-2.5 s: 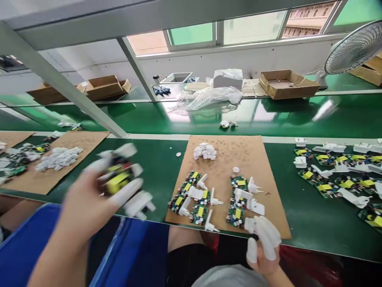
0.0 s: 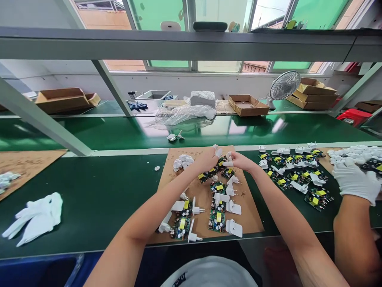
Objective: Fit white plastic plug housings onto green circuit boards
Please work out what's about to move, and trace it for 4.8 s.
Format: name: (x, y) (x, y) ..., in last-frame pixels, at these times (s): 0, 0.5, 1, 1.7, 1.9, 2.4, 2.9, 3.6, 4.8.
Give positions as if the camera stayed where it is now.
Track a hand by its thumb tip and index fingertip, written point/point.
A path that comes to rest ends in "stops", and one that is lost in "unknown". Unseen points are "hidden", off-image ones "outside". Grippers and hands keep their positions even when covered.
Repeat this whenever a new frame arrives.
green circuit board with white plug: (213, 171) (216, 166) (210, 154) (211, 147) (210, 147) (204, 154) (211, 153) (209, 148) (205, 152)
green circuit board with white plug: hidden hidden (223, 150) (231, 146) (229, 147) (229, 152) hidden hidden (232, 151)
green circuit board with white plug: hidden hidden (216, 152) (221, 147) (220, 147) (210, 148) (221, 148) (223, 157) hidden
left hand: (219, 151)/(217, 147) (211, 174)/(210, 170) (208, 159)/(212, 157) (210, 151)/(209, 148) (209, 151)/(208, 149) (210, 148)/(204, 154) (215, 154)/(213, 154) (208, 154)/(210, 151) (220, 229)/(222, 222)
right hand: (219, 165)/(227, 161) (218, 159)/(227, 162) (221, 152)/(216, 148) (229, 146)/(229, 142) (226, 147)/(227, 143) (224, 150)/(225, 150) (220, 145)/(218, 147) (221, 158)/(221, 157) (212, 164)/(209, 161)

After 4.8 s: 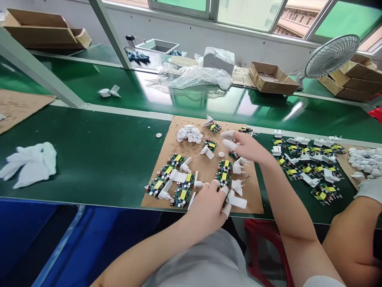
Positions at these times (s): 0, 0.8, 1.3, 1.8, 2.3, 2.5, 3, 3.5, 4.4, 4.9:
green circuit board with white plug: (225, 166) (243, 189) (263, 180) (252, 172) stops
green circuit board with white plug: (223, 180) (221, 188) (218, 176) (237, 187) (251, 189) (269, 190) (254, 192) stops
green circuit board with white plug: hidden (202, 185) (201, 182) (217, 186) (219, 185) (214, 176) (226, 175) stops
green circuit board with white plug: (181, 198) (181, 198) (181, 198) (181, 198) (181, 198) (181, 198) (183, 202) (184, 207) (203, 194) (205, 189)
green circuit board with white plug: (187, 180) (187, 180) (187, 180) (187, 180) (187, 180) (187, 180) (187, 180) (190, 190) (223, 197) (228, 193)
left hand: (222, 207)/(224, 200) (217, 181)/(211, 177) (214, 178)/(205, 168) (232, 183)/(224, 179) (227, 186)/(226, 173) (223, 181)/(221, 166) (217, 186)/(215, 166) (179, 215)/(194, 202) (206, 196)/(202, 180) (204, 189)/(204, 178)
right hand: (223, 141)/(219, 137) (245, 186)/(240, 172) (257, 182)/(265, 173) (243, 192)/(238, 175) (248, 194)/(255, 184) (260, 193)/(263, 182) (258, 206)/(263, 189) (229, 198)/(227, 182) (222, 196)/(222, 185) (229, 195)/(236, 181)

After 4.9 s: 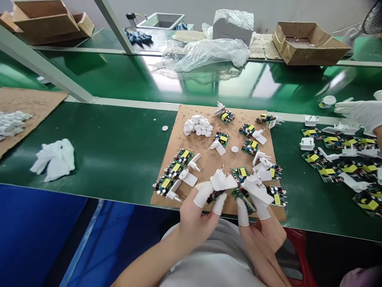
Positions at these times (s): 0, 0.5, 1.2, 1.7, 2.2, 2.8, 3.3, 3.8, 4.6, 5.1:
green circuit board with white plug: (215, 194) (218, 164) (222, 166) (222, 166) (222, 166) (222, 166) (222, 166) (222, 166) (222, 166) hidden
green circuit board with white plug: (244, 199) (230, 202) (222, 197) stops
green circuit board with white plug: (184, 156) (184, 156) (184, 156) (180, 154) (196, 183) (202, 162) (194, 154) stops
green circuit board with white plug: (175, 170) (175, 170) (175, 170) (166, 162) (171, 189) (157, 181) (172, 183) (170, 182) (175, 177) (177, 174)
green circuit board with white plug: (164, 185) (164, 185) (164, 185) (146, 173) (140, 195) (130, 197) (143, 196) (141, 194) (179, 150) hidden
left hand: (214, 194)/(214, 183) (220, 175)/(222, 161) (157, 193)/(167, 171) (146, 178)/(154, 169) (128, 191)/(156, 185) (148, 185)/(144, 180) (149, 197)/(161, 183) (149, 191)/(141, 180) (177, 141)/(187, 143) unknown
right hand: (244, 201)/(254, 188) (238, 209)/(228, 193) (226, 200)/(227, 181) (224, 198)/(217, 181) (187, 188)/(185, 173) (199, 170)/(195, 163) (173, 184)/(173, 164) (178, 191)/(167, 181) (197, 129)/(192, 127) (195, 132)/(190, 134)

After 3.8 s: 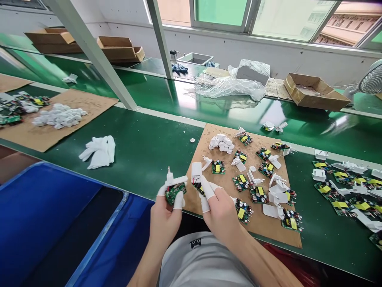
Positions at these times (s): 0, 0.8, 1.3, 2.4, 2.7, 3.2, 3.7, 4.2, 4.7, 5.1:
green circuit board with white plug: (175, 193) (223, 160) hidden (234, 167) (234, 169) (234, 170) (238, 166) (242, 169) stops
left hand: (182, 191)/(173, 181) (225, 153)/(224, 156) unknown
right hand: (208, 196)/(199, 185) (224, 146)/(219, 143) (219, 148)/(214, 149) (228, 139)/(226, 143) (229, 144)/(226, 144) (228, 153)/(225, 154) (249, 172)/(250, 163) (241, 175)/(248, 157) (243, 176)/(244, 160) (243, 172)/(243, 167)

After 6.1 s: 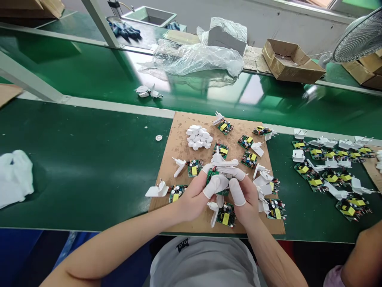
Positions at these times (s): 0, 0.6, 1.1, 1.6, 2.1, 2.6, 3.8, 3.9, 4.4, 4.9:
green circuit board with white plug: (218, 183) (222, 180) (221, 180) (220, 177) (221, 175) (225, 178) (223, 183) stops
white putty pad: (220, 183) (223, 180) (224, 178) (221, 177) (222, 175) (226, 177) (224, 185) stops
left hand: (221, 177)/(227, 167) (229, 182)/(233, 170) (222, 174)/(228, 169) (220, 172)/(225, 167) (225, 176)/(226, 167) (228, 181)/(230, 174) (221, 178)/(230, 172) stops

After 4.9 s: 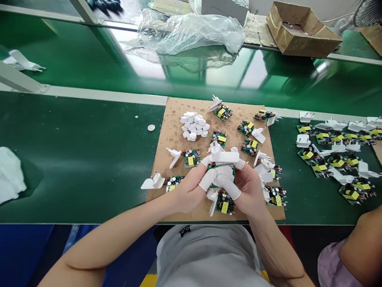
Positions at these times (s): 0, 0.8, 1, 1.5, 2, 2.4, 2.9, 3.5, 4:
left hand: (218, 168)/(229, 157) (224, 176)/(231, 156) (224, 178)/(231, 157) (220, 175)/(230, 152) (218, 177)/(232, 153) (229, 186)/(232, 155) (218, 175)/(233, 155) (223, 179)/(234, 167) (220, 176)/(235, 159)
right hand: (215, 179)/(215, 162) (224, 176)/(216, 168) (227, 185)/(219, 165) (217, 188)/(217, 162) (228, 183)/(220, 162) (224, 186)/(220, 163) (216, 181)/(219, 166) (228, 171)/(219, 168) (221, 179)/(219, 171)

